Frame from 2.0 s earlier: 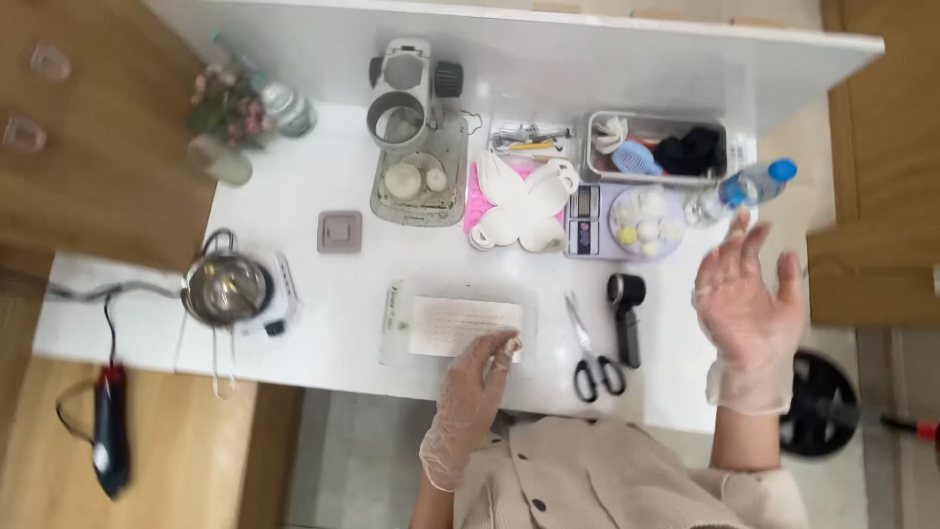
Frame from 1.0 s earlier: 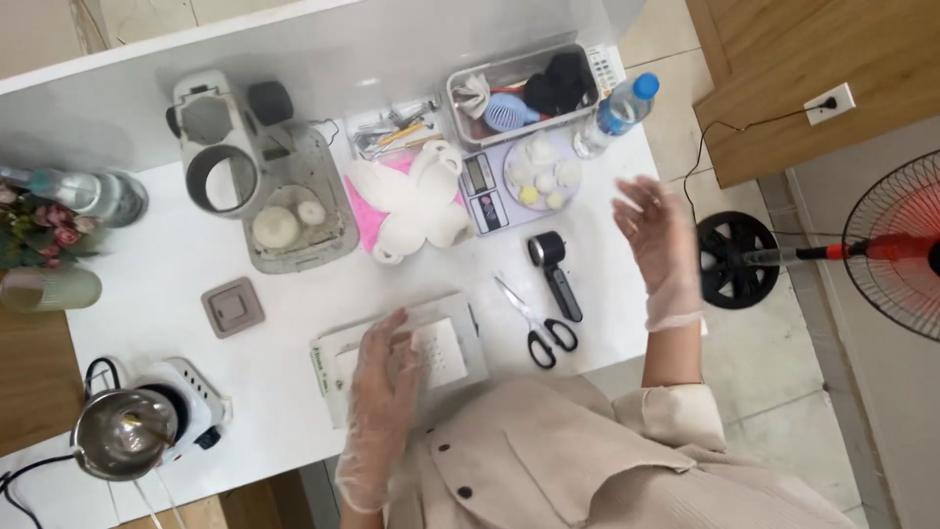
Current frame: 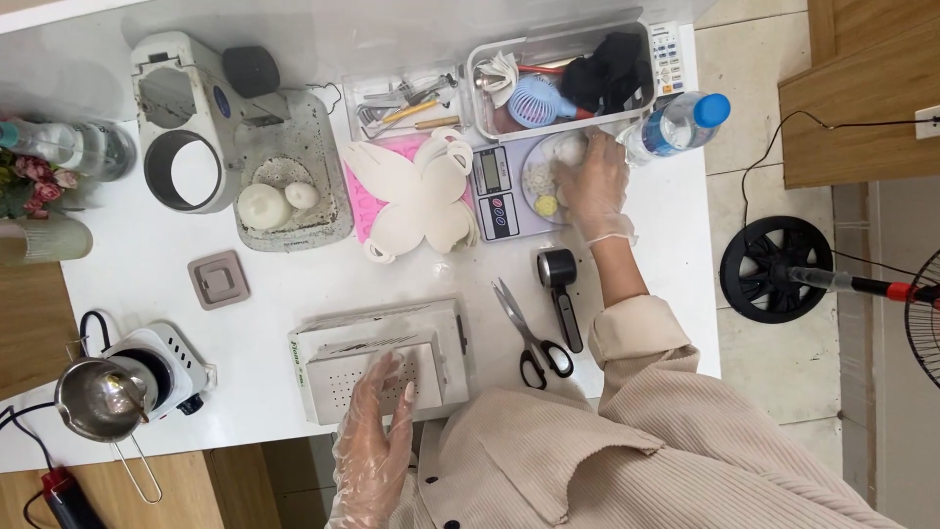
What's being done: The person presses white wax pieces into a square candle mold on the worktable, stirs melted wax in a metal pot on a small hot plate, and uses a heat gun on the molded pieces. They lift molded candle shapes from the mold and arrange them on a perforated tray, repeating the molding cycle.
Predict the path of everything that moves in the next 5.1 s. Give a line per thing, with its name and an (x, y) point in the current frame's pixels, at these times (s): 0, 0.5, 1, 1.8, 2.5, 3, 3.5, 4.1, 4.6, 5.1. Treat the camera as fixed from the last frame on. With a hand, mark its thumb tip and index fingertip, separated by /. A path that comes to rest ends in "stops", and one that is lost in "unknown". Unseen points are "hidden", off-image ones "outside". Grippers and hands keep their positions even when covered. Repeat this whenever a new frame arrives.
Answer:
white square wax frame: hidden hidden hidden hidden (569, 164) (536, 206) (428, 388) (376, 426) (387, 438) (365, 425)
gray square silicone mold: (219, 279) (219, 279) (219, 279) (219, 279) (219, 279) (219, 279) (219, 279) (226, 284) (192, 378) (327, 426)
white wax flower: (570, 150) (577, 156) (423, 203) (429, 218) stops
left hand: (407, 390)/(390, 350) (411, 391)/(393, 346) (398, 425)/(382, 379) (382, 444)/(372, 400) (403, 430)/(392, 386) (399, 423)/(393, 381) (254, 366)/(219, 351) (260, 287)/(205, 277) (147, 378)/(213, 345) (337, 439)/(294, 384)
right hand: (556, 167)/(588, 128) (565, 173)/(593, 134) (424, 233)/(419, 184) (585, 165)/(601, 131) (578, 156)/(591, 136) (560, 195)/(565, 171) (456, 372)/(449, 348) (412, 437)/(423, 399) (424, 436)/(434, 407) (392, 403)/(395, 383)

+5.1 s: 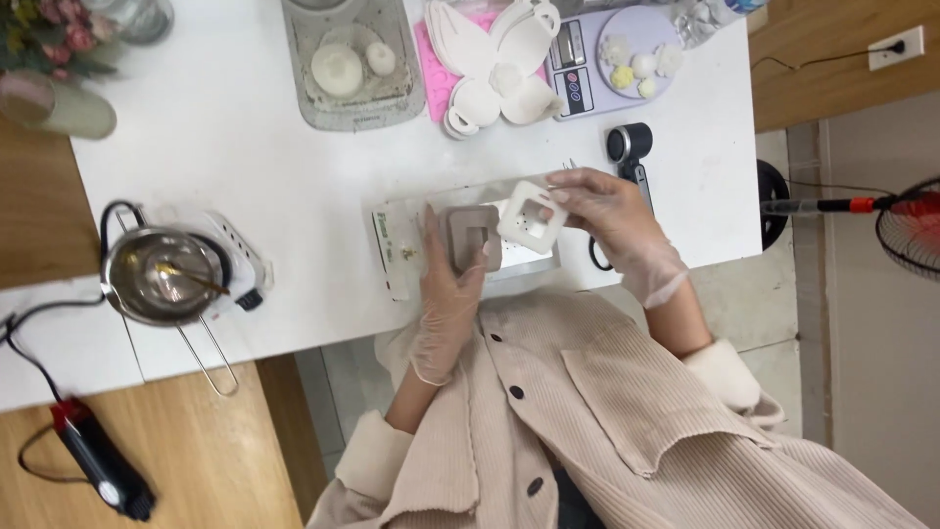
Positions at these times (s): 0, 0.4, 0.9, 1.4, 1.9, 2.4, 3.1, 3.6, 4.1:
white square wax frame: (532, 216) (496, 242) (493, 234) (494, 238) (502, 233) (509, 229) (492, 225) stops
gray square silicone mold: (473, 238) (487, 240) (490, 235) (491, 238) (499, 235) (506, 230) (490, 225) stops
left hand: (483, 251)/(426, 204) (499, 281)/(449, 208) (489, 270)/(467, 198) (485, 275)/(465, 214) (495, 272)/(478, 203) (496, 266)/(483, 200) (577, 274)/(515, 202) unknown
right hand: (559, 192)/(550, 183) (502, 218)/(488, 210) (514, 266)/(494, 201) (524, 265)/(505, 203) (529, 260)/(515, 205) (528, 258)/(523, 201) (695, 142)/(712, 102) (680, 64)/(698, 13) (676, 55)/(686, 8)

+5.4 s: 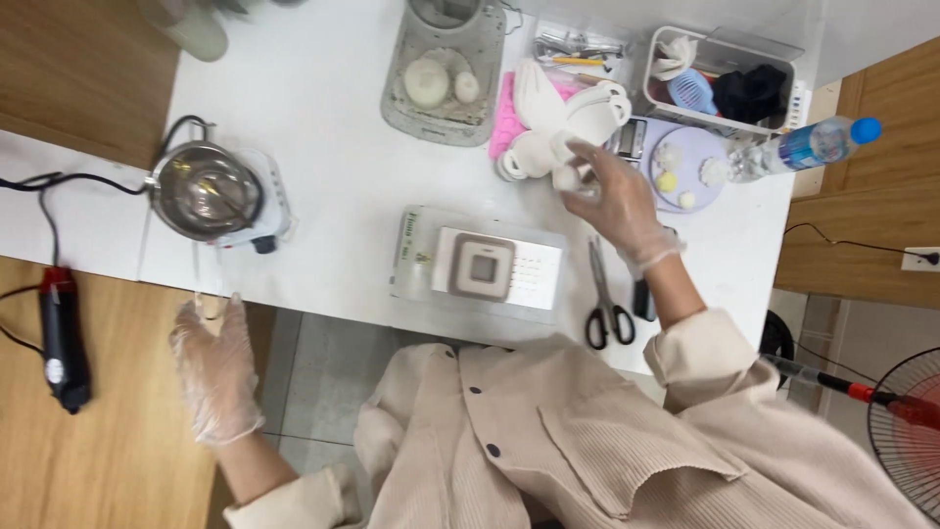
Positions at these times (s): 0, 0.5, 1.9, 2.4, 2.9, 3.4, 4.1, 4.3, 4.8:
white wax ball: (566, 176) (490, 139) hidden (544, 119) stops
steel melting pot with wire handle: (204, 191) (204, 191) (289, 174) (409, 209) (428, 229) (413, 227) (225, 209) (226, 213) (235, 215)
small gold spoon: (223, 198) (223, 198) (223, 198) (433, 221) (497, 247) (498, 250) (525, 259) stops
left hand: (236, 299)/(187, 303) (231, 274)/(209, 270) (316, 283)/(320, 309) (395, 317)/(382, 339) (407, 328)/(389, 347) (397, 327)/(384, 343) (257, 283)/(253, 310) (253, 280)/(249, 309) (262, 284)/(258, 312)
right hand: (564, 197)/(573, 142) (485, 153)/(489, 113) (507, 141)/(511, 94) (451, 254)/(458, 239) (542, 247)/(525, 247) (559, 236)/(538, 244) (589, 254)/(568, 261) stops

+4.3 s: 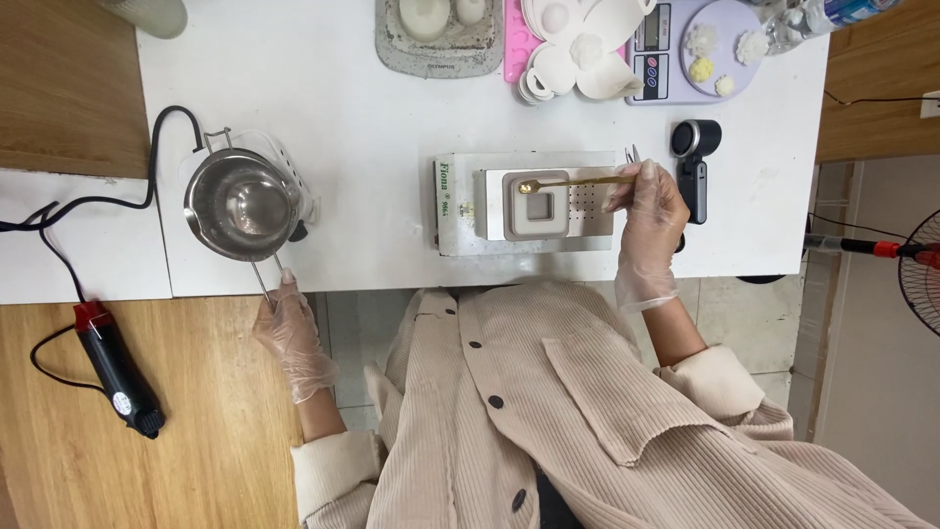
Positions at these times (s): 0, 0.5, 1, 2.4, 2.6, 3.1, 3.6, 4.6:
white wax ball: (554, 16) (554, 16) (554, 16) (552, 147) (534, 181) (528, 173) stops
steel melting pot with wire handle: (242, 203) (251, 202) (350, 179) (284, 217) (293, 201) (290, 210) (286, 214) (292, 205)
small gold spoon: (571, 182) (574, 180) (512, 170) (341, 203) stops
left hand: (286, 269)/(294, 300) (296, 270)/(301, 300) (373, 281)/(374, 300) (337, 306)/(345, 332) (339, 298)/(342, 322) (331, 303)/(334, 326) (330, 305)/(333, 327) (333, 298)/(337, 321)
right hand: (648, 164)/(622, 176) (647, 168)/(620, 178) (614, 147)/(584, 157) (561, 166)/(548, 123) (542, 203)/(534, 160) (533, 192)/(532, 153) stops

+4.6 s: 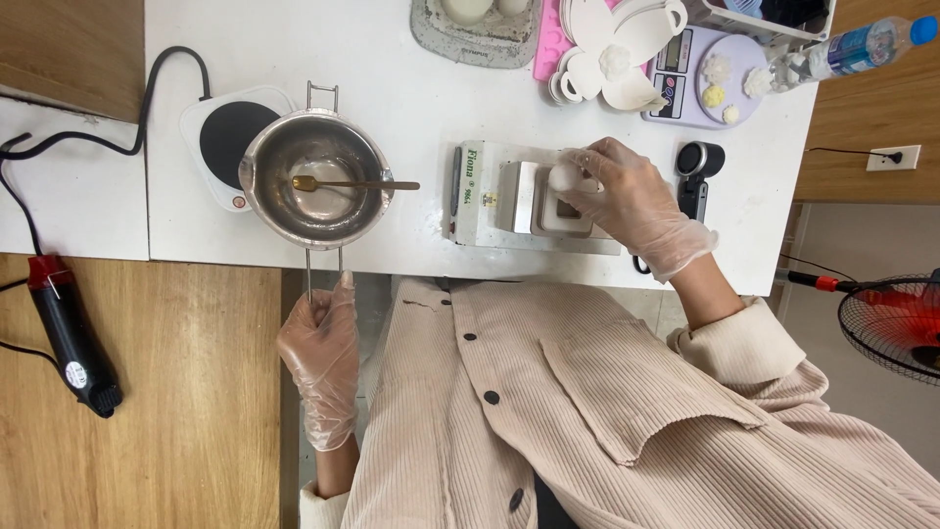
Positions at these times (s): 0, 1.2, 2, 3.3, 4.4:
white wax ball: (564, 176) (605, 155) (544, 195) stops
steel melting pot with wire handle: (316, 179) (341, 171) (347, 175) (240, 159) (217, 165)
left hand: (349, 283)/(348, 307) (368, 277)/(364, 303) (377, 275)/(375, 304) (295, 242)/(307, 268) (229, 258)/(157, 270)
right hand: (567, 194)/(571, 157) (604, 181)/(607, 138) (551, 213)/(559, 180) (574, 199)/(589, 148) (613, 208)/(624, 170)

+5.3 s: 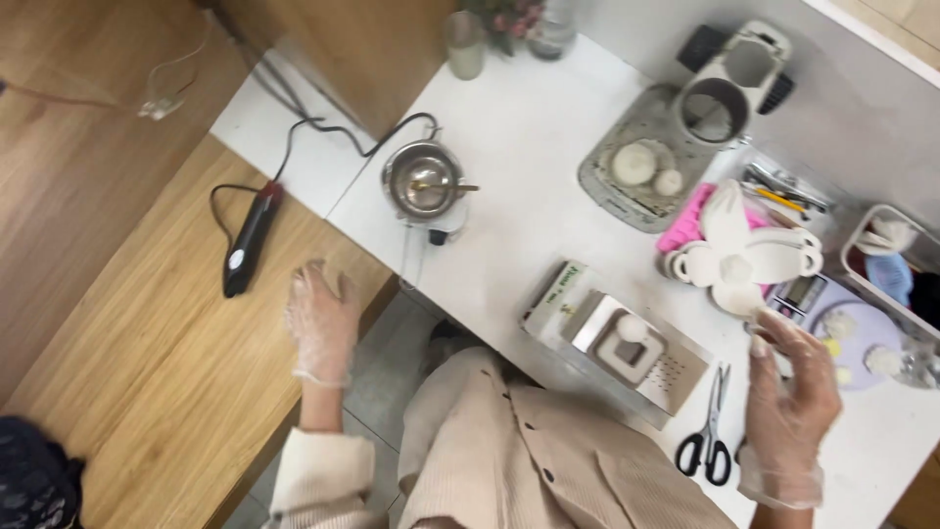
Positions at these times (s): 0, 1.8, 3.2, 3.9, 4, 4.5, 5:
white wax ball: (630, 328) (630, 328) (626, 306) stops
black heat gun with red nozzle: (251, 240) (410, 364) (422, 294) (445, 274) (445, 273) (437, 271) (406, 267)
left hand: (347, 279)/(317, 263) (216, 474)/(271, 343) (501, 263)/(463, 230) (535, 230)/(499, 200) (536, 231)/(498, 200) (526, 226)/(489, 199) (480, 229)/(450, 201)
right hand: (754, 344)/(761, 326) (369, 284)/(385, 239) (625, 318)/(646, 288) (625, 321)/(641, 292) (621, 322)/(638, 291) (621, 321)/(640, 290) (622, 318)/(645, 285)

